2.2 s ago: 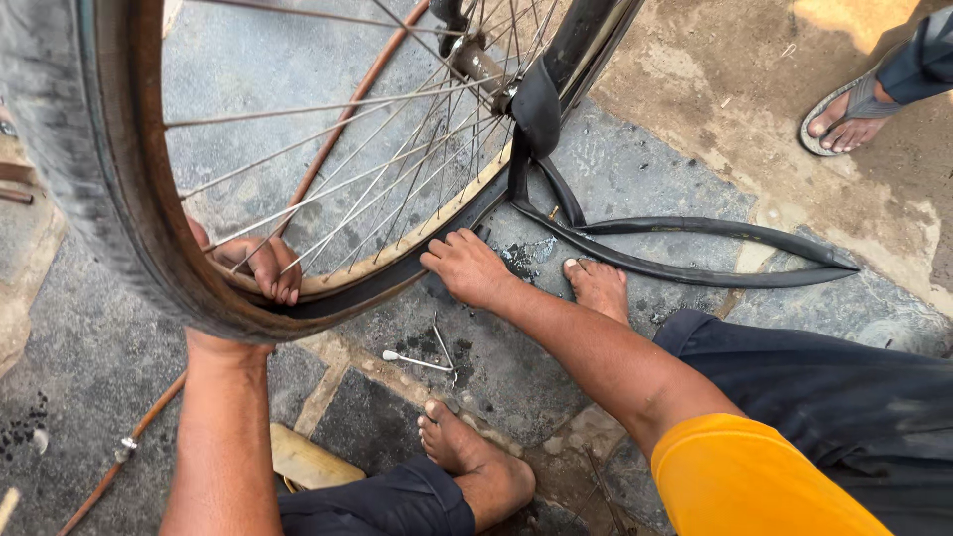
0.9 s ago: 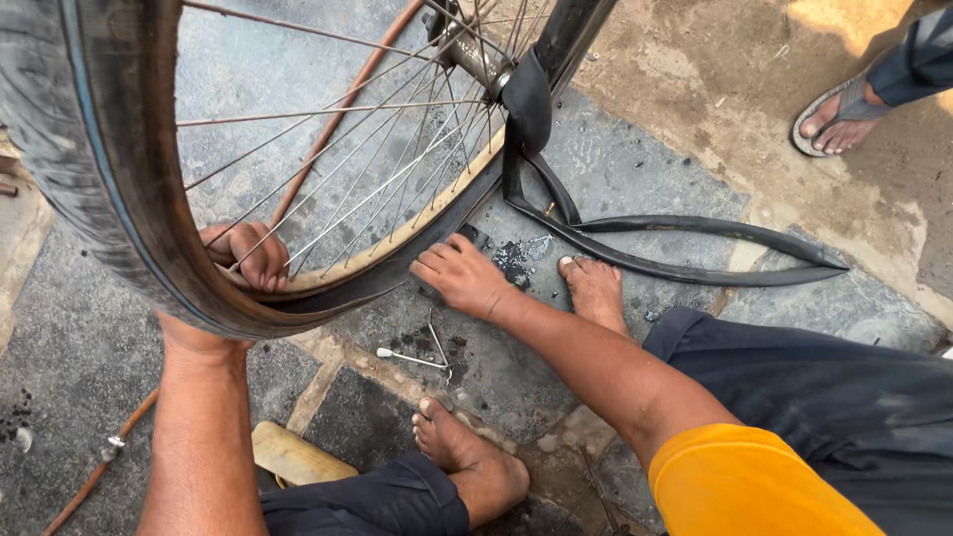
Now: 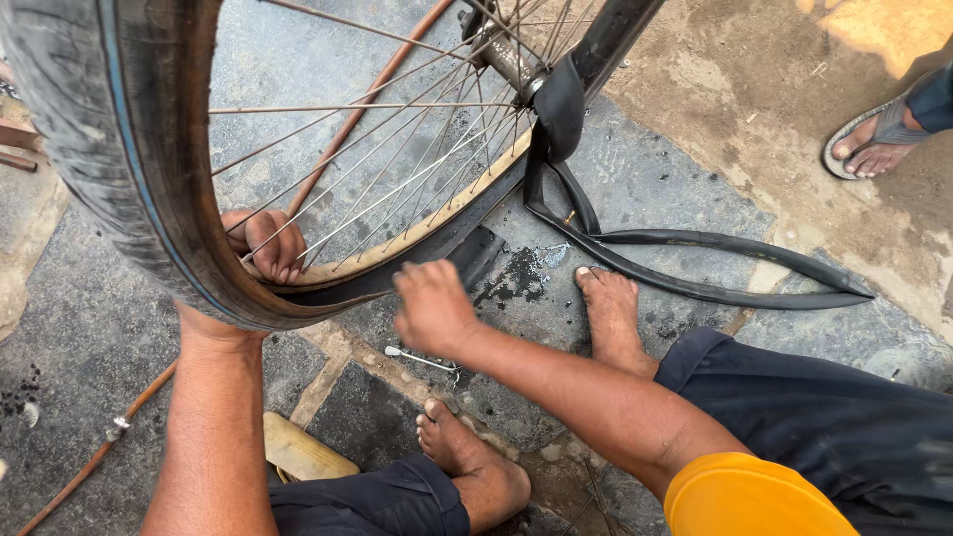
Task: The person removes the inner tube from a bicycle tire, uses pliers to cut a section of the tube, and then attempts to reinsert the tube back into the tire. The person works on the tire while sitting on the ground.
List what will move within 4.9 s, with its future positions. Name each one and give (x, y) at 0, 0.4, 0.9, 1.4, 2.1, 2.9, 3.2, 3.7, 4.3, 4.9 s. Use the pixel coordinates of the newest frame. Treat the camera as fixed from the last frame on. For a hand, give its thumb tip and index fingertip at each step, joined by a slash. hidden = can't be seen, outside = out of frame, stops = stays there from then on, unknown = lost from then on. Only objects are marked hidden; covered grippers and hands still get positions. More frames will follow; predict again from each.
bicycle wheel with tire: (372, 119) (376, 117) (403, 112) (373, 116) (377, 106) (364, 108) (363, 110) (367, 109) (367, 109) (369, 120)
short black rubber piece: (474, 256) (474, 256) (474, 256) (474, 256) (474, 256) (474, 256) (474, 256) (474, 256) (474, 256) (468, 281)
left hand: (203, 222)/(259, 275) (211, 222)/(262, 277) (271, 268)/(305, 310) (216, 225)/(269, 283) (207, 220)/(273, 283) (203, 225)/(280, 287) (204, 203)/(281, 281) (203, 202)/(278, 281) (221, 230)/(274, 273) (210, 234)/(260, 284)
right hand: (405, 310)/(403, 273) (434, 277)/(434, 257) (340, 340)/(350, 324) (471, 286)/(452, 249) (421, 266)/(417, 276) (434, 269)/(425, 258) (427, 266)/(416, 264) (430, 264)/(427, 269) (448, 261)/(452, 256) (498, 300)/(491, 293)

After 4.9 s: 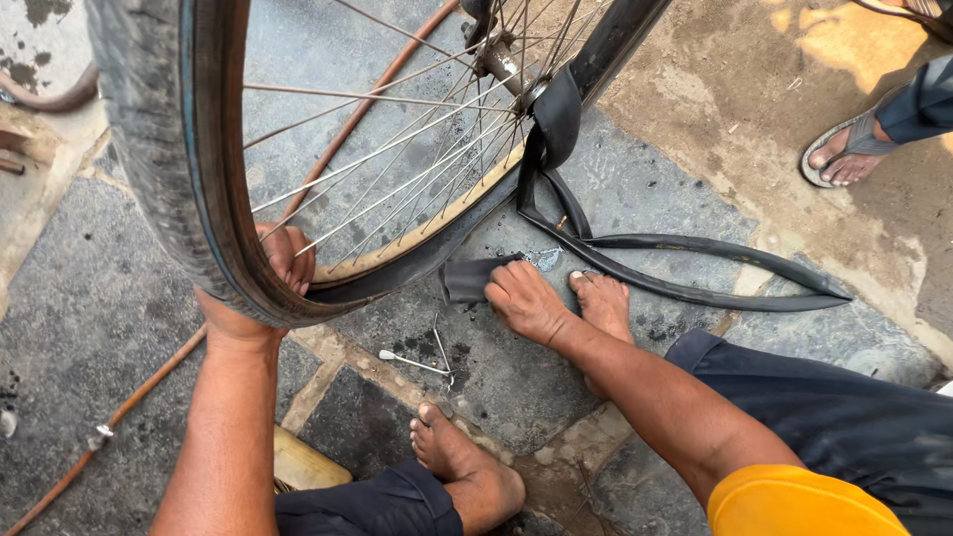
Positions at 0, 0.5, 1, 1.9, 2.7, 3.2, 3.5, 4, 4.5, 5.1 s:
bicycle wheel with tire: (387, 119) (396, 110) (395, 112) (400, 91) (409, 116) (389, 100) (403, 79) (419, 41) (440, 42) (450, 17)
black inner tube: (622, 272) (622, 272) (622, 272) (622, 272) (622, 272) (622, 272) (622, 272) (622, 272) (587, 238) (564, 219)
short black rubber piece: (475, 278) (401, 263) (388, 276) (512, 363) stops
left hand: (232, 225)/(276, 278) (236, 224)/(277, 274) (240, 217)/(276, 272) (117, 174)/(212, 181) (230, 209)/(269, 252) (209, 220)/(248, 250) (197, 241)/(244, 273) (211, 231)/(243, 246) (376, 289)/(335, 251) (274, 269)/(251, 287)
right hand: (499, 301)/(494, 294) (424, 274)/(416, 267) (443, 276)/(416, 268) (417, 280)/(428, 272) (371, 337)/(361, 307) (458, 284)/(454, 251) (465, 229)/(463, 257) (470, 233)/(477, 271) (557, 129)/(542, 118) (537, 126)/(534, 140)

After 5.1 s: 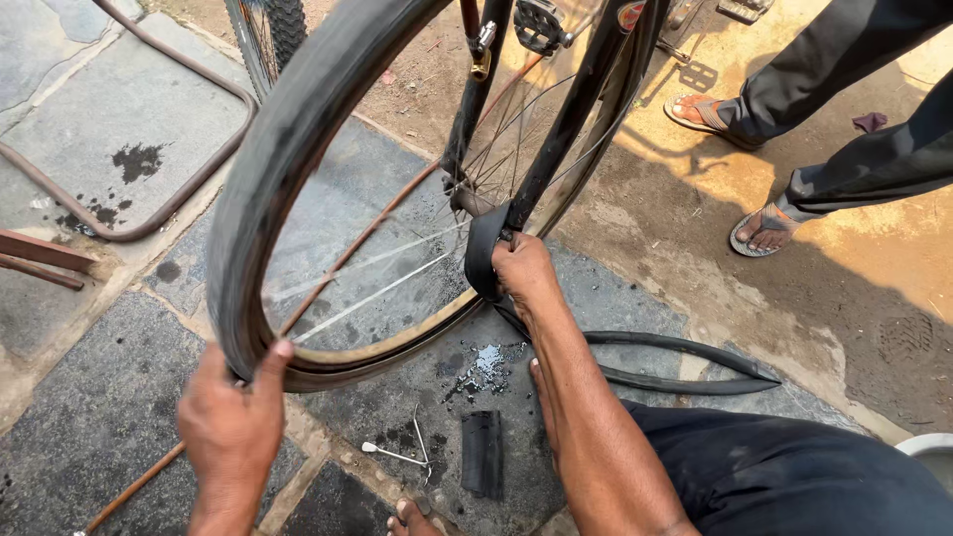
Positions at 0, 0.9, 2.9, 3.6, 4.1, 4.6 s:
bicycle wheel with tire: (424, 179) (425, 203) (406, 197) stops
black inner tube: (514, 310) (500, 321) (425, 264) (366, 281) (362, 161) (489, 200)
left hand: (287, 346)/(265, 363) (301, 279)/(244, 280) (407, 368)/(408, 276) (213, 361)/(185, 366) (360, 317)/(347, 282) (481, 266)/(451, 204)
right hand: (492, 245)/(491, 254) (490, 250)/(490, 262) (638, 67)/(644, 60) (582, 123)/(592, 81) (570, 104)/(580, 76) (608, 67)/(613, 62)

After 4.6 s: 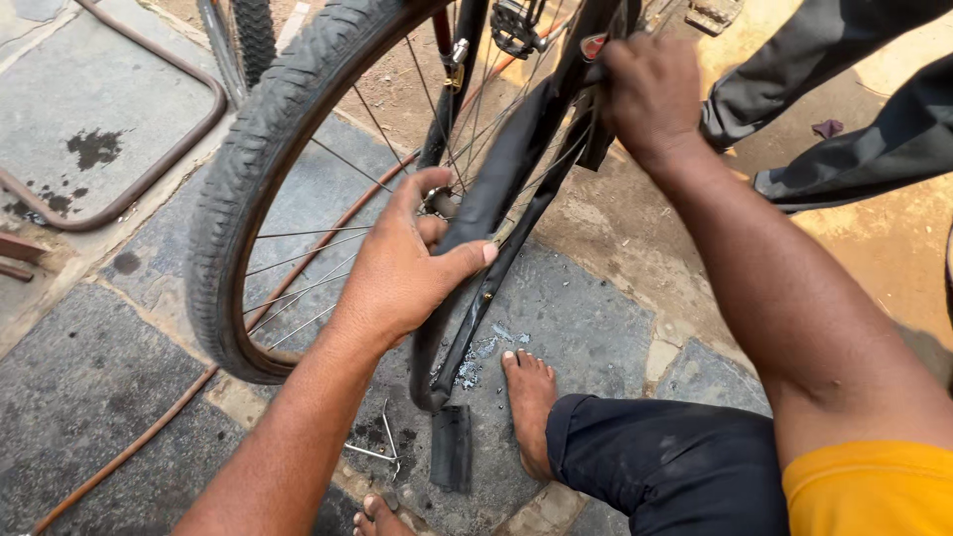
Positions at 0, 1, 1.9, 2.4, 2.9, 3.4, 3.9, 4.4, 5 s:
black inner tube: (491, 194) (337, 204) (395, 218) (408, 205) (394, 266) (389, 265) (403, 246) (400, 245) (399, 234)
left hand: (476, 260)/(446, 195) (101, 482)/(53, 475) (237, 376)/(203, 351) (274, 358)/(244, 374) (277, 392)/(254, 404) (282, 382)/(260, 401) (264, 380)/(253, 398) (294, 367)/(264, 372) (297, 350)/(273, 362)
right hand: (606, 67)/(612, 62) (647, 54)/(667, 45) (716, 63)/(719, 61) (715, 111)/(737, 79) (492, 298)/(502, 293) (477, 310)/(478, 309) (497, 254)/(507, 254) (475, 263)/(485, 268) (424, 324)/(421, 294)

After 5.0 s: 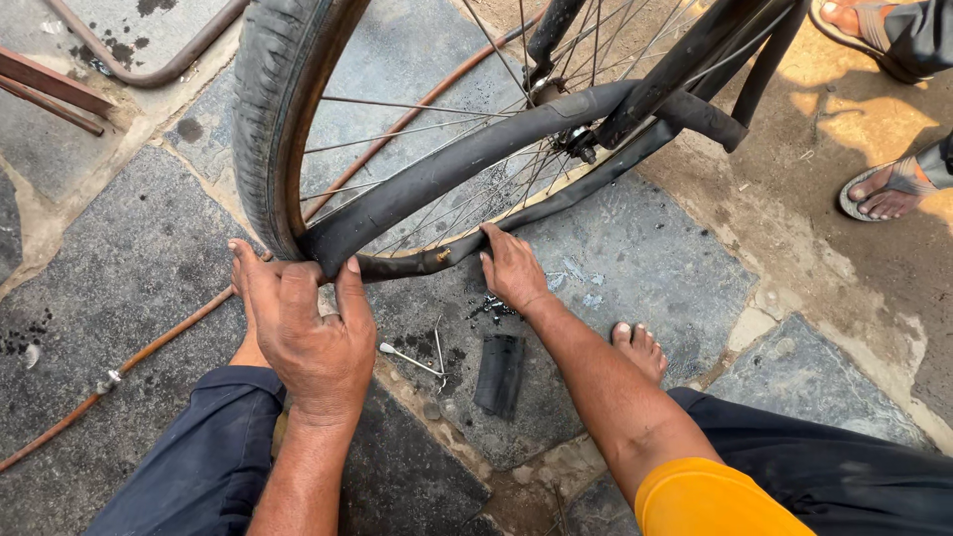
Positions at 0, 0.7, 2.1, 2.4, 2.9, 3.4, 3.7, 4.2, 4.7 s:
black inner tube: (476, 152) (500, 121) (509, 59) (508, 162) (482, 117) (481, 118) (479, 120) (476, 129) (476, 130)
left hand: (353, 261)/(327, 269) (354, 308)/(279, 262) (498, 394)/(468, 368) (493, 352)/(495, 314) (397, 277)/(402, 241) (396, 286)/(403, 242) (396, 289)/(411, 239) (414, 272)/(419, 246) (402, 275)/(400, 255)
right hand: (484, 257)/(486, 225) (436, 165)/(417, 175) (469, 91)/(393, 115) (418, 150)/(366, 164) (465, 309)/(473, 300) (487, 244)/(502, 238) (487, 231)/(499, 235) (481, 258)/(492, 240) (467, 254)/(471, 244)

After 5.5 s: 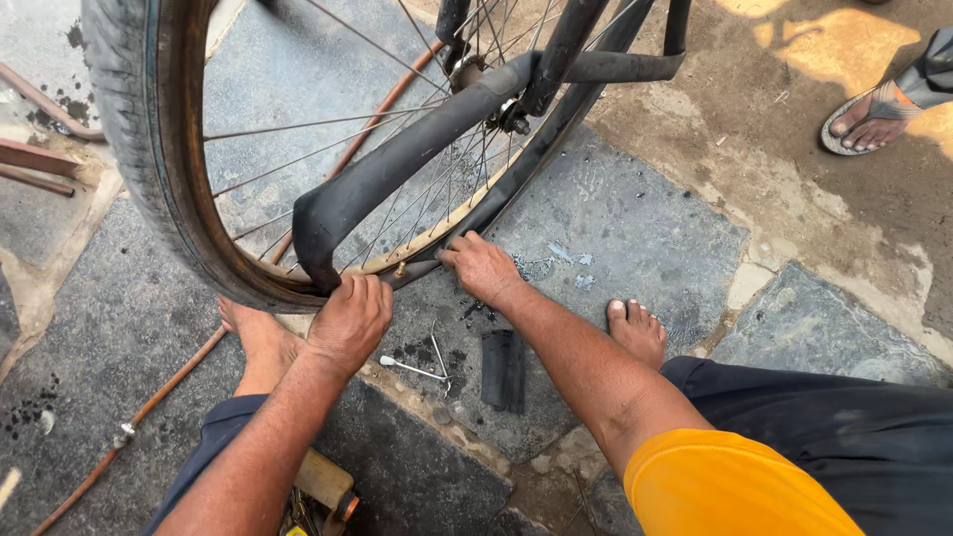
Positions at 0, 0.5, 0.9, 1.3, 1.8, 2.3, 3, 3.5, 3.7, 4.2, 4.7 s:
black inner tube: (432, 134) (419, 134) (442, 128) (428, 136) (421, 132) (420, 125) (423, 133) (405, 124) (404, 147) (417, 137) (441, 140)
left hand: (373, 305)/(366, 287) (386, 311)/(380, 278) (397, 323)/(389, 286) (384, 329)/(382, 284) (385, 326)/(379, 281) (387, 327)/(382, 283) (383, 330)/(382, 284) (386, 327)/(377, 284) (387, 330)/(377, 286) (391, 321)/(384, 277) (404, 319)/(392, 279)
right hand: (458, 268)/(441, 260) (482, 249)/(478, 237) (423, 326)/(409, 300) outside outside outside (547, 142)/(541, 132) (614, 147)/(627, 105) outside (648, 32)/outside (457, 286)/(431, 259)

